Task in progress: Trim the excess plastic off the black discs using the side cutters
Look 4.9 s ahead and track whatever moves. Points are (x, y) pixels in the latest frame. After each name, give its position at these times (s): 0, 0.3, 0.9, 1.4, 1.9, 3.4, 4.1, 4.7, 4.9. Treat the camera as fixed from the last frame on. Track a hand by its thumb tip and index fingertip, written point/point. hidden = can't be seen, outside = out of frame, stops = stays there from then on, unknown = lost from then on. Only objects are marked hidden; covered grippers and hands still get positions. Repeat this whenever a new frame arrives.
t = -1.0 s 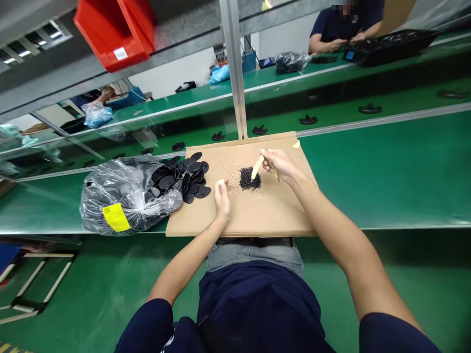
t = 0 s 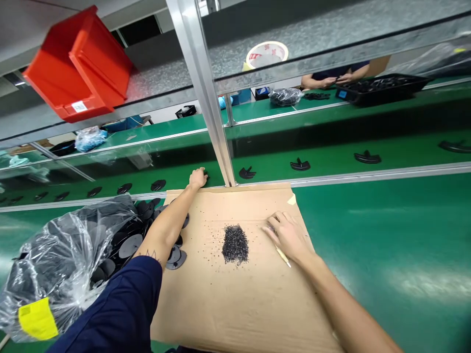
curved black plastic part with stem: (205, 176) (203, 176) (254, 238) (258, 237) (249, 237) (239, 251) (233, 252) (232, 256) (232, 257)
flat black oval disc: hidden hidden hidden (189, 212) (233, 229) (230, 251) (227, 252) (226, 256) (226, 257)
left hand: (210, 171)/(206, 169) (202, 168)/(203, 166) (240, 245)/(244, 233) (187, 211)/(194, 207) (226, 230)/(233, 228) (235, 251)/(235, 243) (229, 256)/(234, 246) stops
right hand: (263, 224)/(267, 226) (263, 225)/(267, 226) (247, 237)/(249, 230) (250, 233)/(255, 234) (242, 232)/(245, 229) (237, 252)/(238, 251) (236, 255)/(231, 253) (237, 257)/(227, 250) (237, 257)/(227, 252)

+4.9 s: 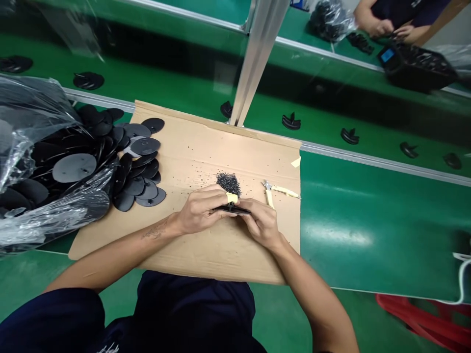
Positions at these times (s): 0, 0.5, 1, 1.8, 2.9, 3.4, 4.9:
side cutters with pale yellow handles: (274, 191) (274, 191) (274, 191) (273, 189) (242, 208) (251, 200) (248, 201)
curved black plastic part with stem: (235, 209) (232, 205) (229, 206) (215, 177) (222, 204) (223, 195) (222, 184)
flat black oval disc: (228, 208) (224, 204) (223, 209) (209, 172) (219, 200) (218, 193) (216, 179)
left hand: (235, 211)/(240, 201) (237, 211)/(240, 199) (222, 195)/(238, 204) (216, 164)/(216, 162) (232, 203)/(235, 193) (234, 198)/(231, 189) (223, 170)/(212, 164)
right hand: (239, 209)/(228, 202) (237, 209)/(230, 205) (241, 207)/(238, 208) (259, 201)/(271, 179) (247, 207)/(239, 190) (242, 204)/(243, 188) (243, 203)/(240, 198)

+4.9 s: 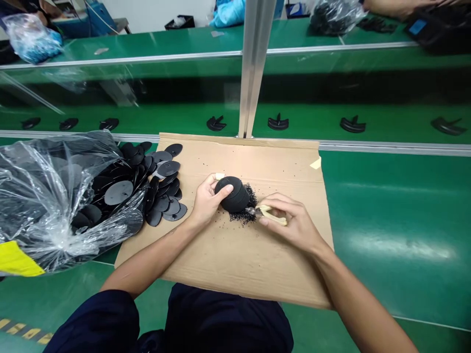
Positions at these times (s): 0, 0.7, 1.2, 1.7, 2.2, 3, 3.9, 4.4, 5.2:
side cutters with pale yellow handles: (266, 213) (253, 222) (267, 214) (265, 212) (268, 213) (272, 198) (286, 194) (292, 198) (292, 198)
curved black plastic part with stem: (235, 197) (258, 220) (248, 224) (250, 219) (247, 219) (202, 159) (168, 128) stops
flat black oval disc: (230, 192) (254, 217) (244, 225) (247, 220) (243, 220) (201, 159) (168, 128) stops
curved black plastic part with stem: (216, 124) (216, 124) (216, 124) (216, 124) (216, 124) (216, 124) (206, 124) (209, 112) (289, 231)
left hand: (234, 183)/(225, 179) (239, 201)/(246, 196) (237, 206)/(250, 204) (240, 214)/(250, 208) (246, 216)/(250, 212) (215, 164)/(211, 149) (213, 118)/(207, 113) (210, 106)/(207, 103) (176, 150)/(178, 148)
right hand: (258, 215)/(255, 209) (250, 226)/(252, 216) (260, 213)/(261, 197) (259, 214)/(259, 200) (261, 218)/(260, 204) (268, 200)/(266, 185) (283, 192)/(285, 188) (279, 192)/(278, 178) (267, 201)/(265, 197)

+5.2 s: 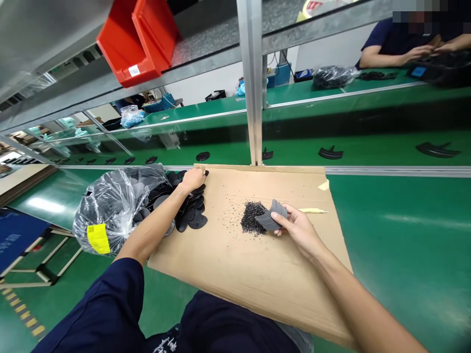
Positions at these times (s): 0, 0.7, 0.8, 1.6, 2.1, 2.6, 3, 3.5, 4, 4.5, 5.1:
side cutters with pale yellow handles: (309, 211) (309, 211) (309, 211) (309, 211) (309, 211) (309, 211) (309, 211) (309, 211) (309, 211) (292, 218) (263, 220)
curved black plastic part with stem: (273, 217) (265, 226) (269, 224) (261, 226) (261, 225) (262, 227) (260, 227) (255, 229) (255, 228) (245, 217) (245, 222)
flat black oval disc: (205, 174) (251, 222) (255, 224) (252, 223) (253, 222) (254, 225) (252, 225) (248, 228) (249, 228) (242, 217) (241, 222)
left hand: (202, 176)/(204, 175) (260, 221)/(273, 211) (263, 230)/(274, 213) (255, 219)/(257, 208) (255, 219)/(257, 209) (256, 220)/(257, 214) (257, 223)/(259, 217) (255, 228)/(257, 220) (256, 231)/(258, 224) (249, 215)/(252, 211) (250, 223)/(254, 216)
right hand: (268, 209)/(270, 210) (265, 222)/(263, 222) (266, 220)/(266, 221) (254, 221)/(260, 225) (254, 221)/(262, 226) (257, 220)/(263, 229) (257, 224)/(261, 233) (257, 229)/(254, 229) (256, 231)/(252, 231) (290, 224)/(292, 211) (263, 227)/(259, 214)

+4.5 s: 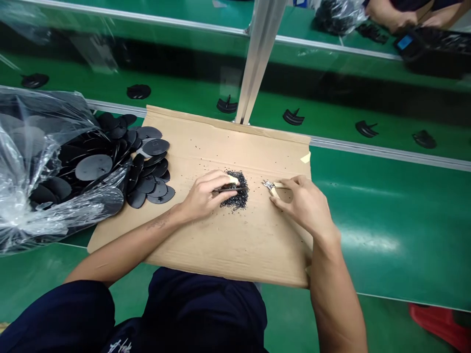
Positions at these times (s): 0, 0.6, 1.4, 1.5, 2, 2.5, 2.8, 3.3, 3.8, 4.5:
side cutters with pale yellow handles: (277, 189) (255, 198) (253, 201) (256, 198) (259, 192) (262, 217) (285, 210) (265, 202) (266, 202) (269, 188)
curved black plastic part with stem: (229, 189) (221, 188) (226, 191) (227, 190) (228, 185) (258, 201) (250, 200) (253, 205) (254, 203) (237, 171)
flat black oval disc: (226, 190) (217, 188) (222, 191) (223, 191) (224, 184) (256, 201) (247, 200) (249, 204) (250, 203) (233, 170)
left hand: (235, 189)/(238, 184) (236, 199)/(241, 190) (237, 205)/(242, 195) (238, 205)/(242, 195) (237, 189)/(233, 185) (236, 201)/(238, 194) (229, 194)/(237, 192) (227, 197)/(242, 196) (230, 201)/(242, 198) (218, 166)/(232, 167)
right hand: (272, 194)/(275, 180) (249, 201)/(246, 187) (248, 204)/(245, 192) (249, 202)/(247, 190) (247, 199)/(251, 184) (246, 211)/(243, 208) (257, 205)/(254, 201) (256, 197)/(251, 192) (258, 196)/(254, 193) (257, 189)/(259, 182)

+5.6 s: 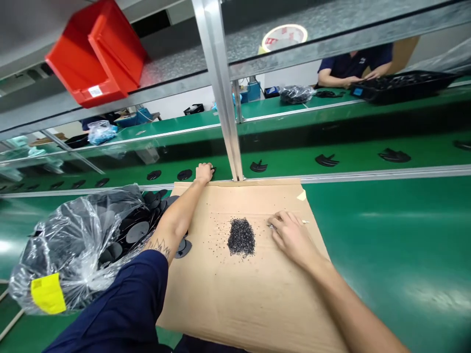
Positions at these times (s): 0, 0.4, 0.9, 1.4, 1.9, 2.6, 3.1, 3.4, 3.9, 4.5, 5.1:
curved black plastic part with stem: (212, 172) (210, 170) (250, 238) (254, 230) (252, 235) (252, 238) (246, 245) (245, 242) (245, 245) (238, 248) (236, 252)
flat black oval disc: hidden hidden hidden (178, 205) (203, 210) (230, 233) (237, 243) (236, 241) (237, 246) (231, 250) (229, 254)
left hand: (212, 170)/(212, 168) (206, 166)/(209, 162) (240, 237)/(244, 229) (171, 213)/(179, 203) (204, 209)/(196, 206) (231, 232)/(225, 224) (236, 239)/(232, 233) (237, 239)/(234, 233) (239, 245)/(242, 237) (237, 252)/(240, 242) (237, 252)/(236, 246)
right hand: (274, 226)/(269, 227) (267, 223)/(267, 223) (247, 232)/(245, 223) (251, 226)/(250, 224) (248, 232)/(247, 226) (243, 239)/(248, 236) (238, 243)/(244, 243) (237, 244)/(243, 243) (239, 243)/(244, 249) (243, 251)/(236, 249) (242, 251)/(233, 247)

